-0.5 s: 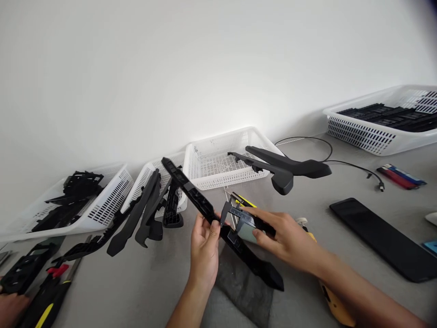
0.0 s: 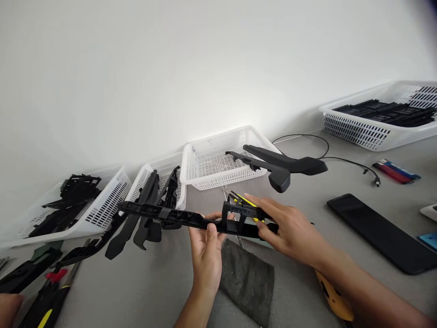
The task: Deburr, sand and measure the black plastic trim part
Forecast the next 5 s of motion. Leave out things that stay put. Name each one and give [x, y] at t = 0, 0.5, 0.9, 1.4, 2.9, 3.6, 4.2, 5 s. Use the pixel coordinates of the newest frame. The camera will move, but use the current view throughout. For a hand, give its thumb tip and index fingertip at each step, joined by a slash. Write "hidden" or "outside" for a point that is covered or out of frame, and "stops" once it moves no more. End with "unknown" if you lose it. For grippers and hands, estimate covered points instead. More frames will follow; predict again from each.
long black plastic trim part: [214, 223] [212, 224] [213, 226] [214, 226] [212, 231] [211, 231] [204, 240] [209, 236]
black digital caliper: [258, 213] [258, 213] [260, 212] [261, 212] [260, 212] [261, 211] [261, 220] [258, 239]
left hand: [211, 223]/[208, 217] [209, 222]/[207, 217] [211, 224]/[208, 216] [211, 224]/[205, 216] [224, 228]/[224, 219] [225, 228]/[226, 221] [197, 223]/[208, 224] [195, 227]/[215, 216]
right hand: [260, 220]/[244, 202] [259, 219]/[251, 211] [261, 215]/[253, 208] [260, 215]/[250, 207] [260, 216]/[247, 205] [260, 215]/[248, 205] [256, 221]/[253, 214] [247, 320]/[248, 286]

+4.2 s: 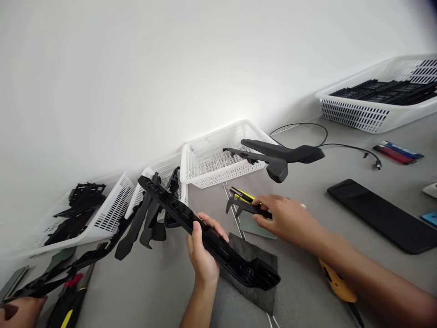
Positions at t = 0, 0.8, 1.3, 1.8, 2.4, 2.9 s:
long black plastic trim part: [206, 236] [210, 232] [242, 184] [248, 165] [240, 161] [240, 161]
black digital caliper: [262, 212] [258, 231] stops
left hand: [197, 220]/[208, 220] [196, 224]/[216, 213] [265, 223]/[245, 191] [260, 178]/[259, 159] [157, 259]/[169, 242] [146, 238]/[148, 239]
right hand: [256, 214]/[254, 207] [252, 308]/[252, 276] [261, 188]/[253, 212] [259, 171]/[243, 184] [269, 208]/[254, 204] [255, 249]/[247, 250]

